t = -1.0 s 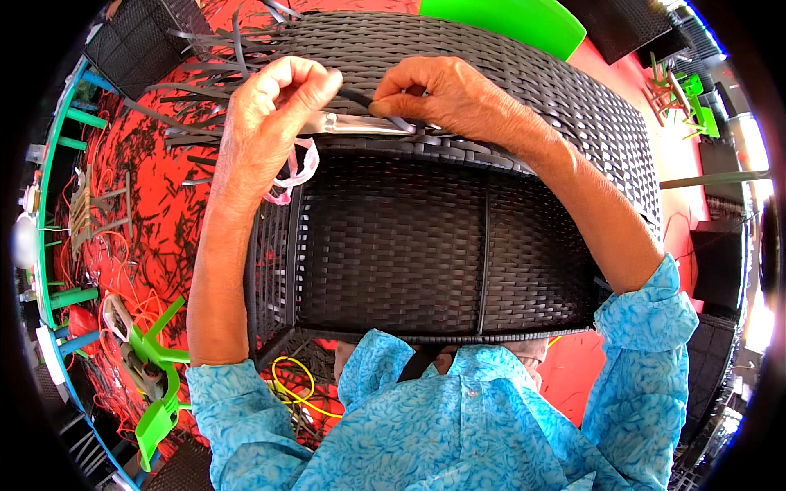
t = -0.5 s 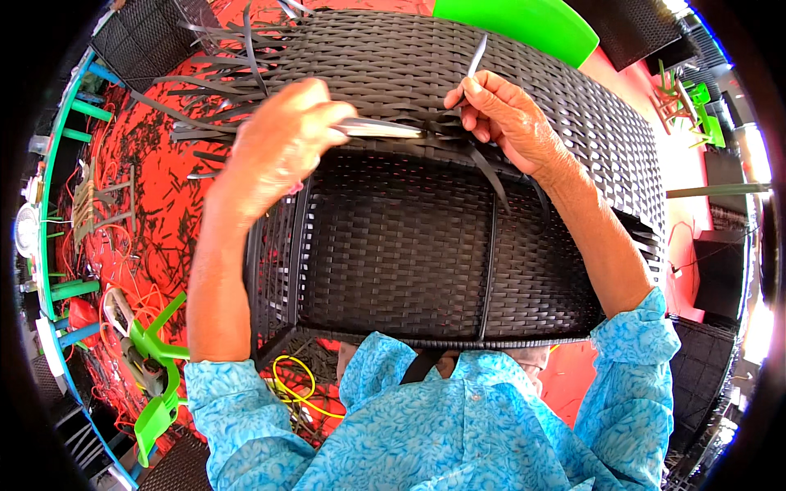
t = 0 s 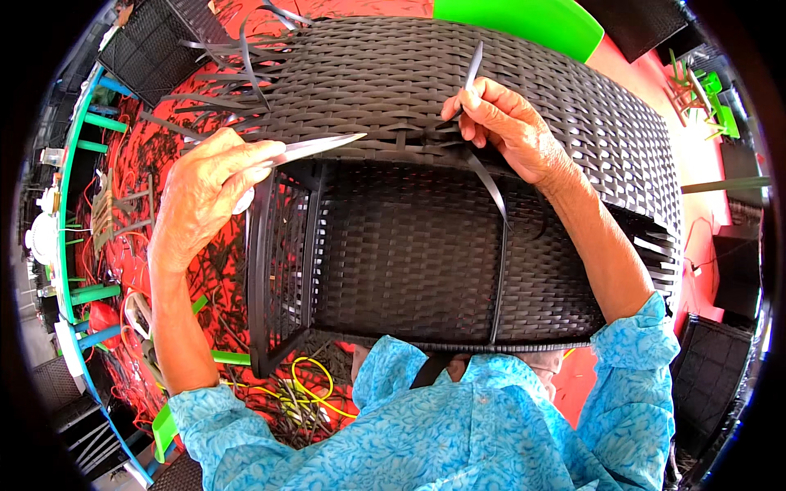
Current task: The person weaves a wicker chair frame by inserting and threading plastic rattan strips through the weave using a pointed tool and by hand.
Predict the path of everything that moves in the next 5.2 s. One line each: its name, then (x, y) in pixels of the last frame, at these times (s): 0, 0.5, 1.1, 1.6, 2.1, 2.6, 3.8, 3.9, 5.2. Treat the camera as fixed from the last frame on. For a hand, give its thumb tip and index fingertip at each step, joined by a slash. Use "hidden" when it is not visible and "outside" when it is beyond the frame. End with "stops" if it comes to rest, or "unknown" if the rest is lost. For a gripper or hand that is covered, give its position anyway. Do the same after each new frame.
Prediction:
metal scissors with white-wrapped handles: (280, 155) (275, 143) (286, 150) (310, 140) (306, 138) (302, 143) (341, 153) (341, 152) (246, 95)
dark plastic rattan strip: (474, 162) (476, 171) (471, 171) (477, 170) (487, 174) (488, 182) (476, 204) (476, 204) (324, 122)
left hand: (258, 170)/(274, 145) (266, 147)/(275, 126) (305, 147)/(290, 143) (339, 129)/(313, 128) (340, 127)/(311, 129) (335, 125)/(307, 127) (340, 147)/(343, 137) (342, 146)/(342, 138) (291, 98)/(288, 75)
right hand: (470, 88)/(453, 110) (468, 93)/(462, 113) (470, 91)/(462, 115) (466, 88)/(451, 102) (432, 129)/(450, 138) (414, 130)/(436, 137) (402, 135)/(415, 125) (402, 135)/(415, 124) (497, 154)/(495, 135)

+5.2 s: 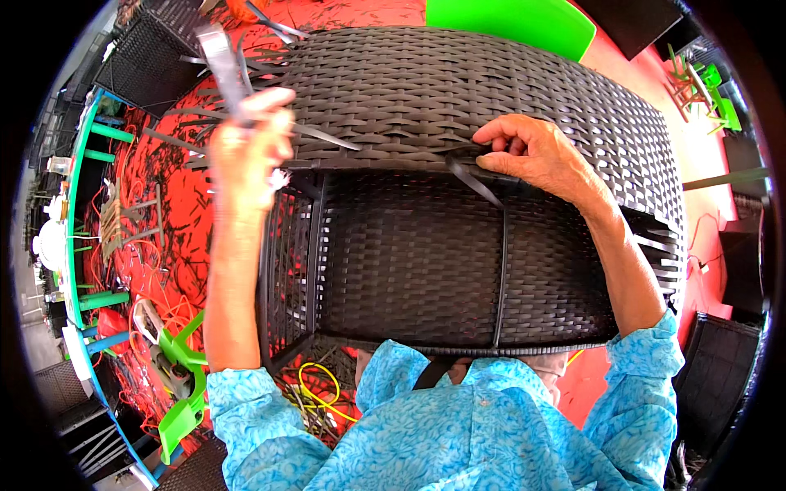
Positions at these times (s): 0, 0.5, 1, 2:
metal scissors with white-wrapped handles: (242, 110) (140, 203) (125, 209) (102, 232)
dark plastic rattan strip: (317, 134) (233, 151) (221, 156) (205, 160)
left hand: (285, 112)/(281, 90) (112, 167)/(111, 156) (106, 172)/(105, 161) (78, 196)/(74, 183)
right hand: (486, 157)/(484, 138) (469, 160)/(476, 148) (436, 153)/(448, 147) (441, 158)/(435, 144)

